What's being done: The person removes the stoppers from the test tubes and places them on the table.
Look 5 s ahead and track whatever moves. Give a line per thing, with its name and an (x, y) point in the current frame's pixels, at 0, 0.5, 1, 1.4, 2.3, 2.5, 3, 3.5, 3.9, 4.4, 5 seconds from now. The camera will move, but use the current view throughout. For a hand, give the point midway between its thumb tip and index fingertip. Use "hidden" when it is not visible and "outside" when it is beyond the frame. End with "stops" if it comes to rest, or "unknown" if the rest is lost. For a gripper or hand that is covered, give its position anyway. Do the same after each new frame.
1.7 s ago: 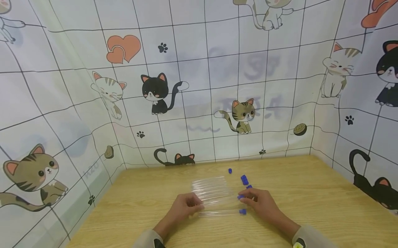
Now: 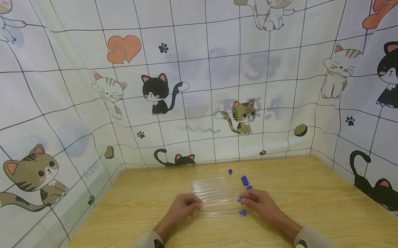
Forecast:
blue stopper: (241, 200) (241, 201) (240, 201) (241, 199) (241, 197) (241, 197) (244, 193) (249, 194) (249, 196) stops
right hand: (244, 200) (244, 201) (244, 201) (244, 200) (244, 198) (245, 197) (246, 194) (252, 191) (252, 195) stops

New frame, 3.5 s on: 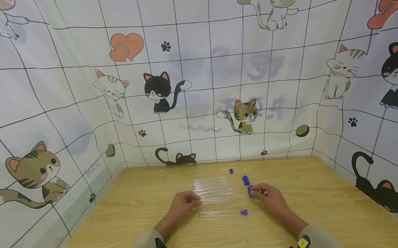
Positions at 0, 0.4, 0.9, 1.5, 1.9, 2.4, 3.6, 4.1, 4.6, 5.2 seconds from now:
blue stopper: (244, 212) (244, 212) (244, 212) (244, 212) (244, 212) (244, 212) (244, 212) (243, 205) stops
left hand: (203, 202) (203, 203) (204, 206) (204, 205) (203, 204) (202, 201) (205, 213) (206, 208) stops
right hand: (253, 191) (253, 195) (253, 197) (253, 197) (253, 190) (249, 194) (245, 213) (243, 206) stops

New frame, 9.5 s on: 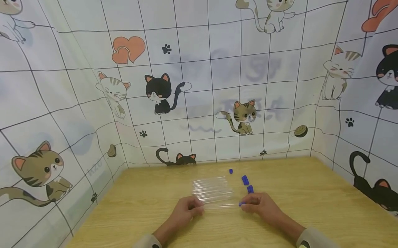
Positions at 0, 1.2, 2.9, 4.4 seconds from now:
clear test tube: (220, 206) (220, 204) (206, 195) (214, 203)
blue stopper: (242, 204) (242, 201) (265, 184) (255, 203)
left hand: (206, 208) (206, 209) (192, 198) (201, 209)
right hand: (245, 206) (245, 202) (264, 186) (258, 203)

